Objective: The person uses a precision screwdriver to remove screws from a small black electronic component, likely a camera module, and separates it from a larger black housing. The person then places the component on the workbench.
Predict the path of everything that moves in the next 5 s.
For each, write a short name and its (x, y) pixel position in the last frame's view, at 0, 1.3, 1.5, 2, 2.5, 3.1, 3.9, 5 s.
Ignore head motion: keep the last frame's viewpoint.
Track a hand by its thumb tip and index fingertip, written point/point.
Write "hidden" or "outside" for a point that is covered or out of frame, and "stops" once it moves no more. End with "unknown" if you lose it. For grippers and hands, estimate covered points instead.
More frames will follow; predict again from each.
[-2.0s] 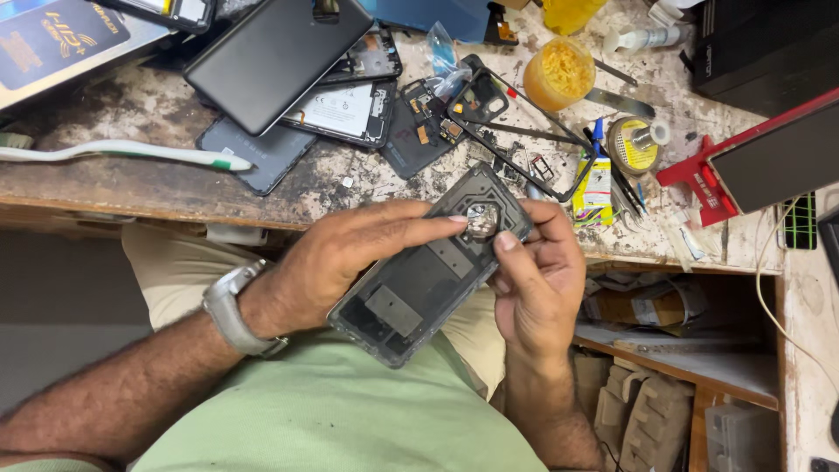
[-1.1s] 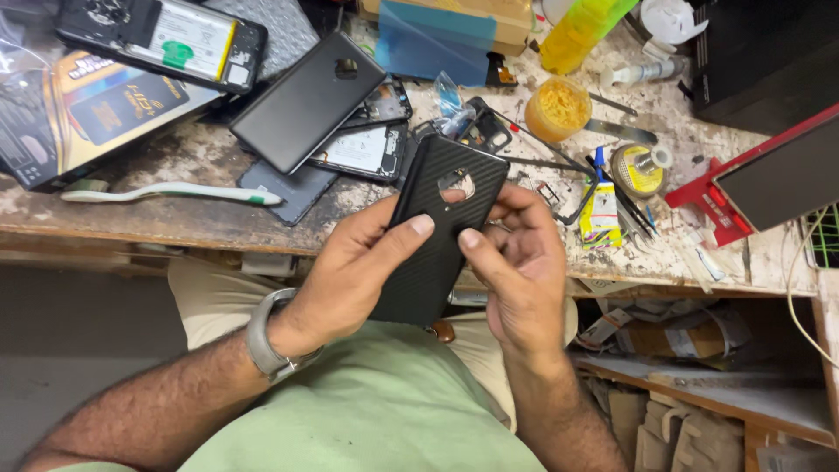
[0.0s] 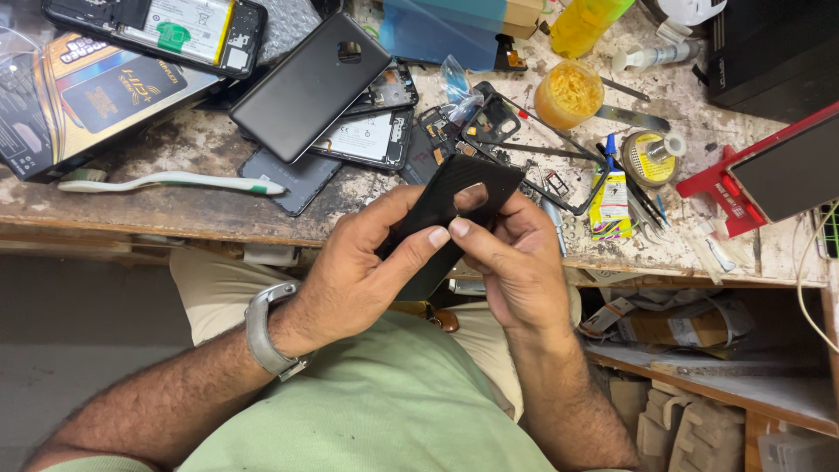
black carbon-pattern phone back cover: (448, 226) (434, 202) (443, 197) (412, 187) (419, 198) (420, 195) (443, 194) (437, 190)
silver precision screwdriver: (554, 223) (554, 223) (554, 223) (554, 223) (554, 223) (568, 201) (575, 216) (500, 225)
left hand: (450, 234)/(464, 199) (434, 190)/(441, 175) (441, 182)/(452, 161) (405, 186)/(417, 160) (417, 192)/(432, 172) (419, 185)/(432, 175) (443, 184)/(451, 181) (440, 181)/(449, 176)
right hand: (466, 224)/(473, 203) (446, 190)/(451, 163) (466, 191)/(470, 155) (525, 226)/(531, 217) (566, 216)/(587, 205) (557, 201)/(583, 199) (596, 224)/(601, 212) (479, 207)/(494, 203)

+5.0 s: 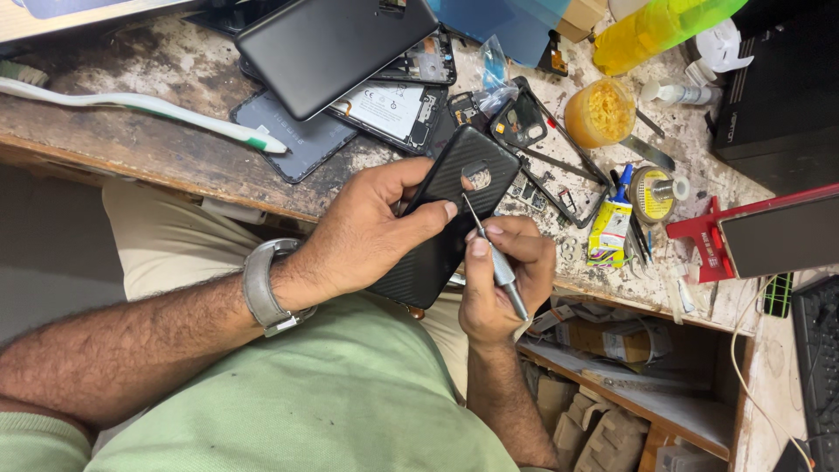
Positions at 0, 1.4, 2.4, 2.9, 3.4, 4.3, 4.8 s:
black carbon-pattern phone back cover: (443, 218) (445, 219) (442, 225) (523, 256) (498, 247) (491, 243) (493, 241)
silver precision screwdriver: (499, 265) (490, 264) (526, 256) (549, 315) (560, 276) (528, 269) (528, 277)
left hand: (449, 210)/(457, 204) (448, 212)/(463, 192) (450, 207)/(459, 181) (518, 309)/(554, 261) (494, 237)/(504, 192) (478, 243)/(488, 221) (488, 257)/(500, 231)
right hand: (479, 238)/(496, 239) (471, 245)/(490, 244) (496, 242)/(514, 228) (531, 298)/(556, 254) (542, 260)/(546, 243) (509, 238)/(530, 236) (510, 244)/(527, 245)

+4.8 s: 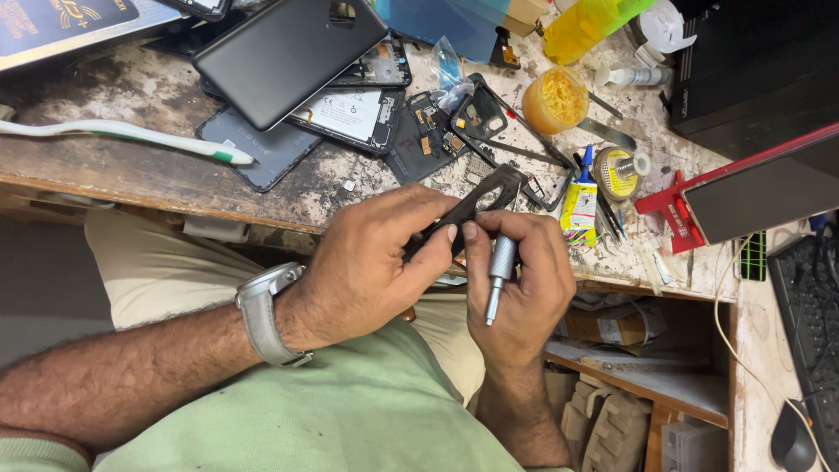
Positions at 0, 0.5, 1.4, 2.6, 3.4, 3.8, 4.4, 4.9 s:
silver precision screwdriver: (502, 258) (493, 258) (488, 276) (548, 260) (521, 273) (498, 257) (502, 248) (509, 245)
left hand: (450, 234)/(459, 208) (442, 238)/(456, 212) (443, 236)/(453, 213) (433, 209)/(444, 202) (441, 210)/(444, 205) (448, 217)/(452, 201) (451, 231)/(454, 204) (453, 234)/(462, 202)
right hand: (475, 223)/(489, 222) (472, 224)/(486, 226) (467, 224)/(484, 223) (529, 229)/(535, 229) (494, 228)/(513, 219) (469, 213)/(486, 206) (478, 216)/(492, 216) (486, 213)/(498, 213)

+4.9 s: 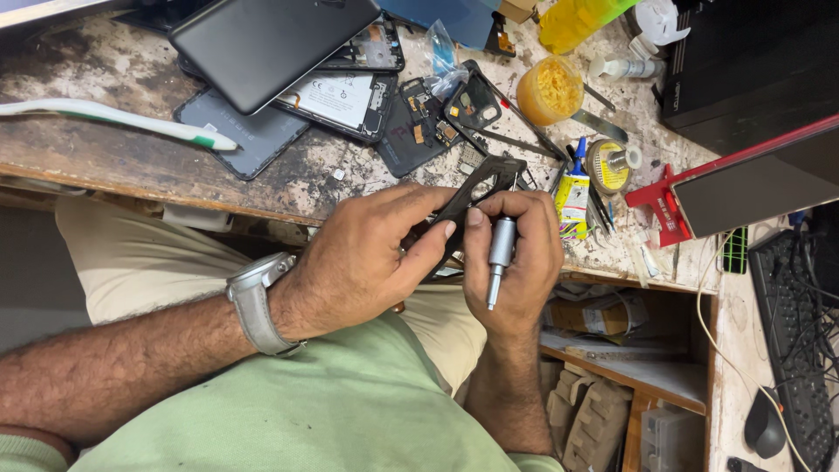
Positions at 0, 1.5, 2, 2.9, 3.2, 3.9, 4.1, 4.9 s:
black carbon-pattern phone back cover: (459, 210) (448, 197) (443, 208) (438, 203) stops
silver precision screwdriver: (502, 243) (544, 240) (543, 255) (497, 284) (480, 276) (470, 278) (468, 282) (491, 266)
left hand: (446, 231)/(455, 198) (443, 192)/(452, 133) (448, 182)/(455, 143) (471, 232)/(472, 222) (450, 231)/(451, 224) (438, 232)/(431, 225) (438, 234)/(430, 227) (408, 205)/(400, 202)
right hand: (479, 210)/(491, 209) (522, 205)/(534, 207) (513, 217)/(529, 220) (476, 227)/(494, 235) (463, 226)/(475, 230) (451, 232)/(463, 238) (448, 231)/(465, 237) (470, 225)/(479, 225)

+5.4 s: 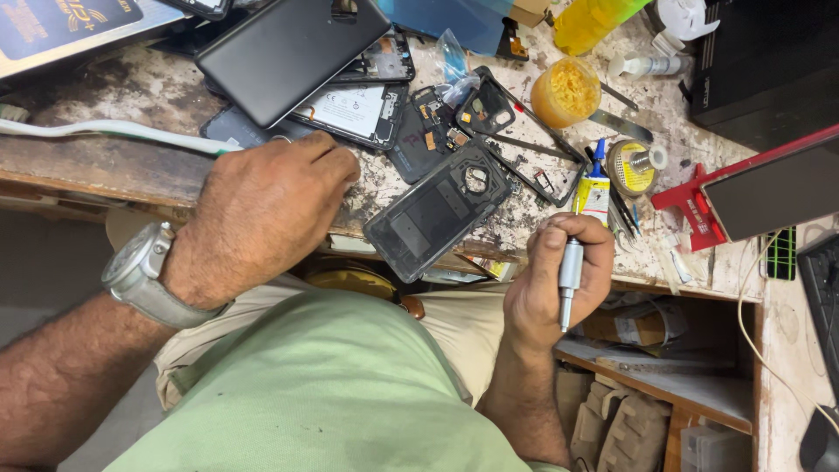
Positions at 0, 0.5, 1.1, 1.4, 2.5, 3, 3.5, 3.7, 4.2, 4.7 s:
black carbon-pattern phone back cover: (438, 211) (438, 211) (459, 208) (461, 207) (405, 212) (394, 211) stops
silver precision screwdriver: (572, 265) (589, 268) (572, 264) (570, 260) (561, 263) (537, 259) (556, 267) (578, 275) (542, 268) (524, 309)
small black camera lens module: hidden hidden hidden hidden (481, 217) (481, 217) (487, 218) (505, 213) (505, 212) (503, 237)
left hand: (341, 187)/(338, 174) (331, 175)/(361, 141) (459, 278)/(448, 160) (443, 251)/(447, 156) (368, 257)/(394, 196) (474, 228)/(474, 207) (471, 220)/(487, 203) (499, 220)/(504, 202) (493, 222)/(488, 206) (482, 251)/(500, 217)
right hand: (554, 231)/(565, 226) (575, 233)/(583, 231) (561, 228)/(567, 231) (558, 228)/(564, 230) (549, 230)/(554, 231) (525, 233)/(533, 230) (540, 239)/(544, 234) (568, 234)/(566, 226) (511, 222)/(527, 220) (512, 240)/(529, 247)

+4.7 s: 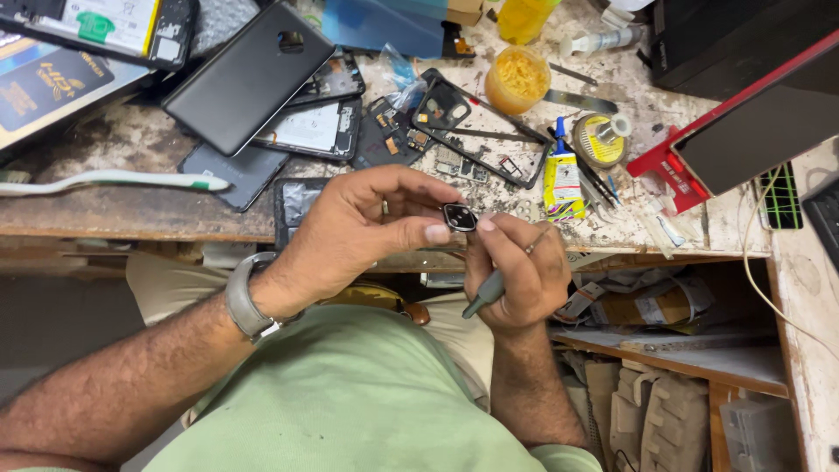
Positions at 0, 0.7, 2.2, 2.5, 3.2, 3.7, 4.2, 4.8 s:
silver precision screwdriver: (493, 286) (506, 248) (477, 246) (482, 241) (496, 235) (474, 257) (455, 266) (482, 245)
small black camera lens module: (460, 218) (449, 214) (438, 199) (440, 194) (448, 190) (434, 201) stops
left hand: (440, 234)/(454, 198) (426, 231)/(438, 184) (424, 209)/(411, 187) (430, 206)/(419, 174) (377, 168)/(363, 159) (414, 205)/(409, 180) (422, 215)/(408, 176) (401, 203)/(395, 182)
right hand: (473, 220)/(484, 222) (465, 225)/(473, 219) (445, 205)/(453, 217) (450, 205)/(455, 213) (461, 198)/(471, 204) (444, 211)/(456, 219) (437, 222)/(447, 220) (446, 211)/(456, 216)

